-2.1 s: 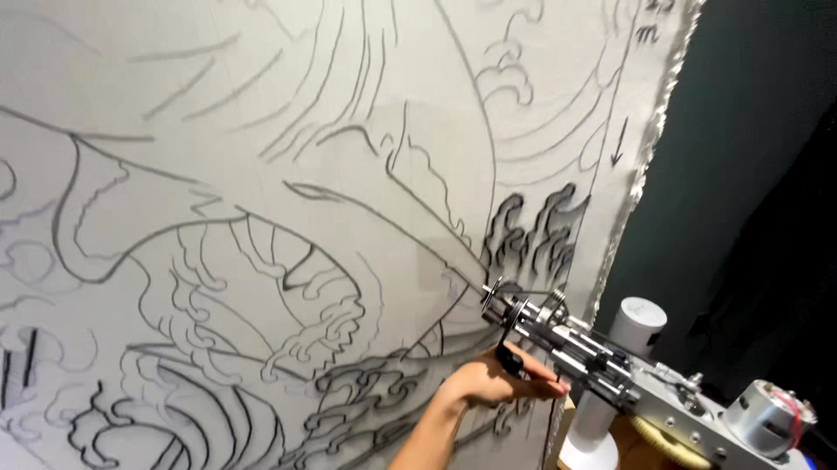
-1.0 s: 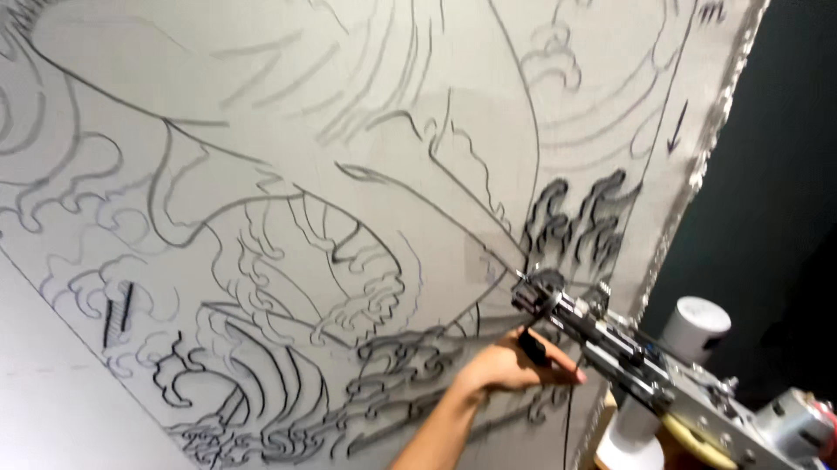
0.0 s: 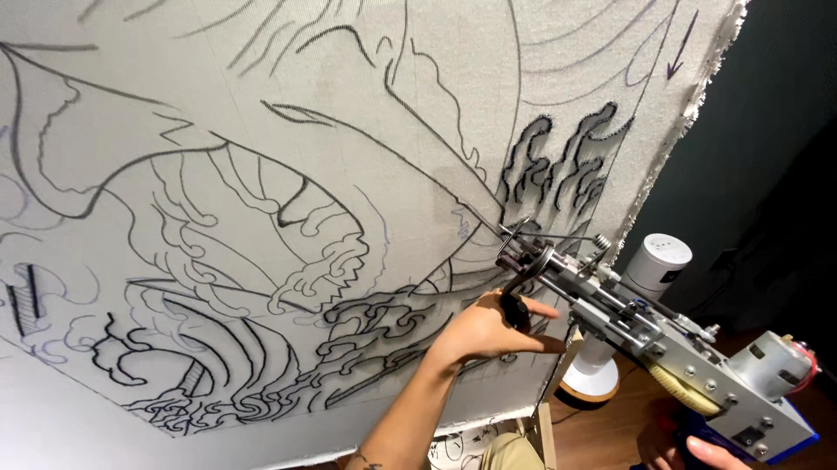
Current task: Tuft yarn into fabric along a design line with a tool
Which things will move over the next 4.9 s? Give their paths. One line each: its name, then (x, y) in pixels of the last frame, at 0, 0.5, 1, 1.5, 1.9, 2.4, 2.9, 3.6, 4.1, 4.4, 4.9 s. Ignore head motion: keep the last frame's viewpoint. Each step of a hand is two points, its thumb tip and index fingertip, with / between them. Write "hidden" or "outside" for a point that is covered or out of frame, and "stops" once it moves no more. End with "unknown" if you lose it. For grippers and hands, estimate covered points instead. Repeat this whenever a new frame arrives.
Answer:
tufting gun with blue handle: (674, 359) (673, 372) (665, 377) (675, 392) (637, 407) (613, 415) (597, 417) (546, 410) (480, 415) (470, 407) (469, 406)
left hand: (561, 350)/(559, 320) (471, 243)/(495, 235) (478, 251)/(486, 250) (446, 297)/(497, 291) (523, 380)/(484, 402) (494, 375)/(464, 403) (483, 379)/(457, 405) (441, 358)/(429, 377) (403, 329)/(393, 327) (394, 319)/(382, 320) (394, 316)/(378, 319)

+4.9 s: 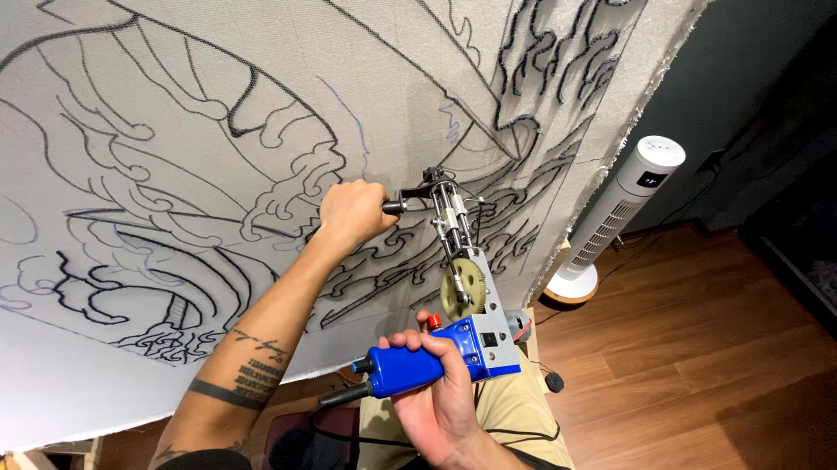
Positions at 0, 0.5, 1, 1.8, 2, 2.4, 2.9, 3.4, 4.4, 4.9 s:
tufting gun with blue handle: (473, 291) (472, 290) (464, 274) (467, 268) (468, 263) (464, 259) (464, 257) (466, 259) (470, 258) (476, 256)
left hand: (390, 214)/(373, 218) (390, 210)/(371, 212) (389, 193)/(370, 184) (386, 187)/(376, 184) (381, 182)/(372, 185) (387, 188)/(368, 177) (390, 187)/(371, 176) (383, 181)/(373, 181) (384, 177)/(378, 180) (399, 183)/(385, 183)
right hand: (421, 336)/(421, 319) (422, 335)/(421, 316) (435, 307)/(429, 290) (453, 301)/(445, 286) (459, 293)/(449, 281) (435, 282)/(434, 276) (434, 279)/(433, 269) (436, 282)/(436, 273) (439, 281)/(441, 273) (444, 280)/(444, 271)

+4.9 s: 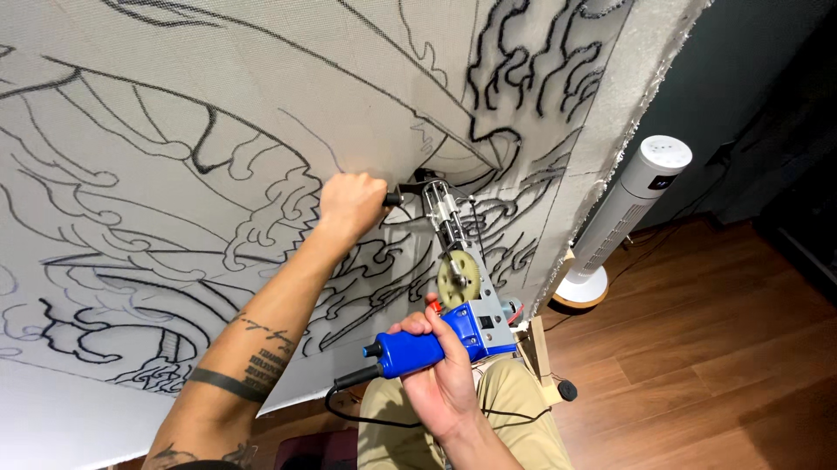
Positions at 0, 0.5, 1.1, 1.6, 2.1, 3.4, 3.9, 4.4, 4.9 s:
tufting gun with blue handle: (466, 281) (469, 283) (474, 282) (478, 279) (485, 277) (497, 273) (503, 270) (505, 272) (510, 268)
left hand: (385, 206)/(371, 206) (387, 208)/(375, 210) (392, 208)/(377, 208) (394, 205)/(382, 209) (401, 205)/(387, 208) (414, 209)/(400, 208) (419, 211)/(405, 207) stops
right hand: (429, 312)/(430, 302) (423, 319)/(430, 309) (423, 317)/(431, 313) (426, 318)/(438, 306) (431, 317)/(443, 305) (447, 318)/(460, 305) (451, 320)/(462, 303) (456, 317)/(467, 310) (464, 314)/(475, 307)

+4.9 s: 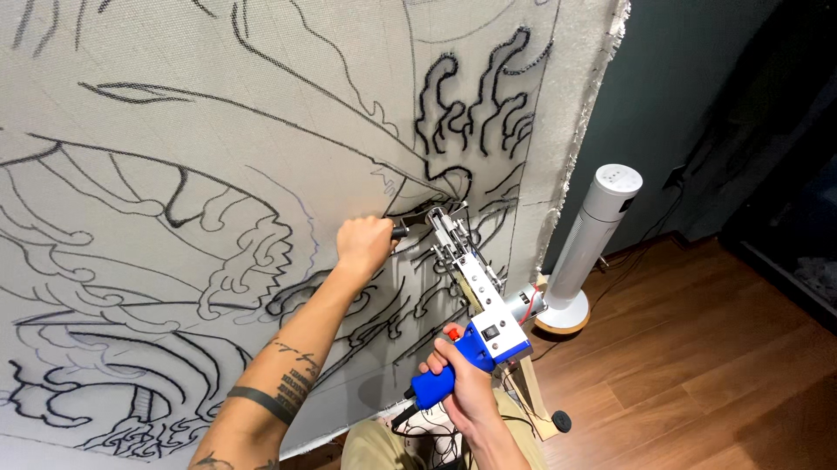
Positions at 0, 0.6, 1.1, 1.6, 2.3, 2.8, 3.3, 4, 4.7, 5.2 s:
tufting gun with blue handle: (479, 292) (482, 289) (487, 285) (491, 284) (532, 322) (565, 326) (582, 329) (598, 357) (599, 373) (590, 375)
left hand: (395, 242)/(381, 241) (396, 240)/(385, 240) (402, 238)/(387, 236) (403, 236)/(388, 238) (443, 277)/(435, 273) (449, 225)/(451, 212) (459, 277)/(441, 245) (522, 329)/(513, 300) (513, 347)/(525, 344) (500, 333)/(482, 314)
right hand: (436, 340)/(446, 332) (443, 338)/(451, 327) (449, 336)/(460, 331) (456, 335)/(466, 328) (526, 366)/(533, 392) (571, 389)/(574, 374) (598, 397)/(600, 379) (610, 429)/(586, 401) (613, 453)/(584, 418) (604, 458)/(573, 421)

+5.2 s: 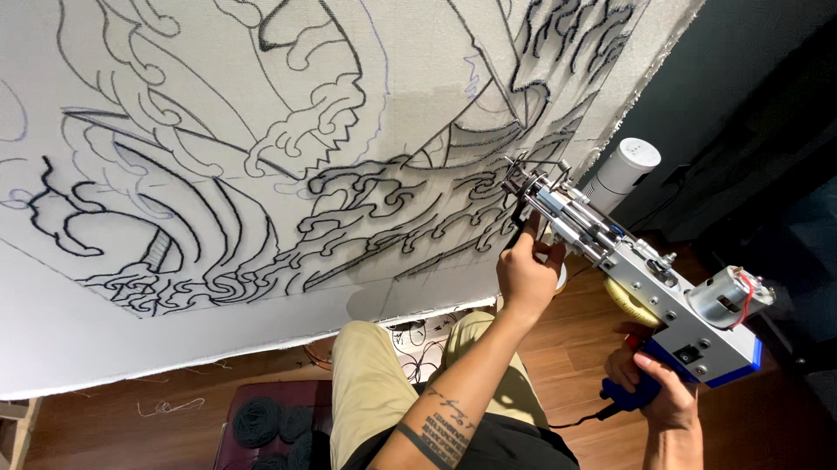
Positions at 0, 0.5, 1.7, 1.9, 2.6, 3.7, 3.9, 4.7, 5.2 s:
tufting gun with blue handle: (643, 290) (632, 288) (634, 291) (634, 292) (536, 253) (506, 231) (505, 228) (500, 203) (498, 210)
left hand: (560, 245)/(545, 226) (545, 249)/(546, 252) (545, 269)/(541, 262) (526, 257)/(510, 273) (447, 174)/(434, 180) (428, 145)/(408, 135) (425, 139)/(409, 129) (426, 86)/(419, 97) (424, 96)/(413, 114)
right hand: (642, 358)/(615, 328) (631, 357)/(604, 328) (635, 362)/(606, 329) (635, 363)/(606, 331) (501, 296)/(497, 277) (468, 255)/(467, 250) (471, 250)/(468, 243) (507, 204)/(493, 201) (489, 228)/(480, 217)

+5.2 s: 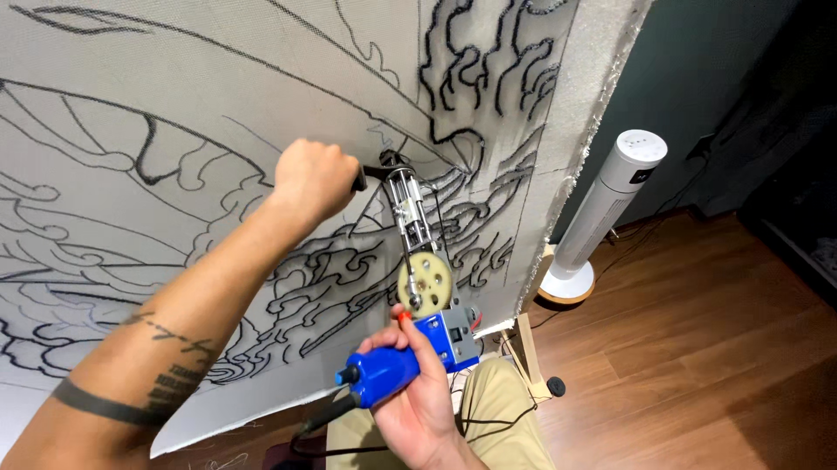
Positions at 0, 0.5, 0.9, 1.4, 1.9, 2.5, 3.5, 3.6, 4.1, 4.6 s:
tufting gun with blue handle: (429, 287) (428, 280) (419, 282) (420, 279) (424, 278) (430, 276) (438, 273) (440, 274) (443, 273) (448, 271)
left hand: (336, 174)/(330, 193) (334, 173)/(331, 185) (325, 171)/(322, 183) (322, 162)/(326, 179) (326, 167)/(329, 182) (332, 169)/(332, 187) (339, 173)/(340, 187) (338, 176)/(341, 187) (341, 177)/(342, 187) (347, 176)/(348, 186)
right hand: (409, 322)/(400, 308) (391, 314)/(386, 305) (365, 316)/(350, 339) (372, 312)/(371, 303) (377, 312)/(381, 306) (381, 310)/(380, 318) (386, 308)/(395, 301) (384, 309)/(395, 300) (382, 313)/(395, 298) (386, 311)/(400, 294)

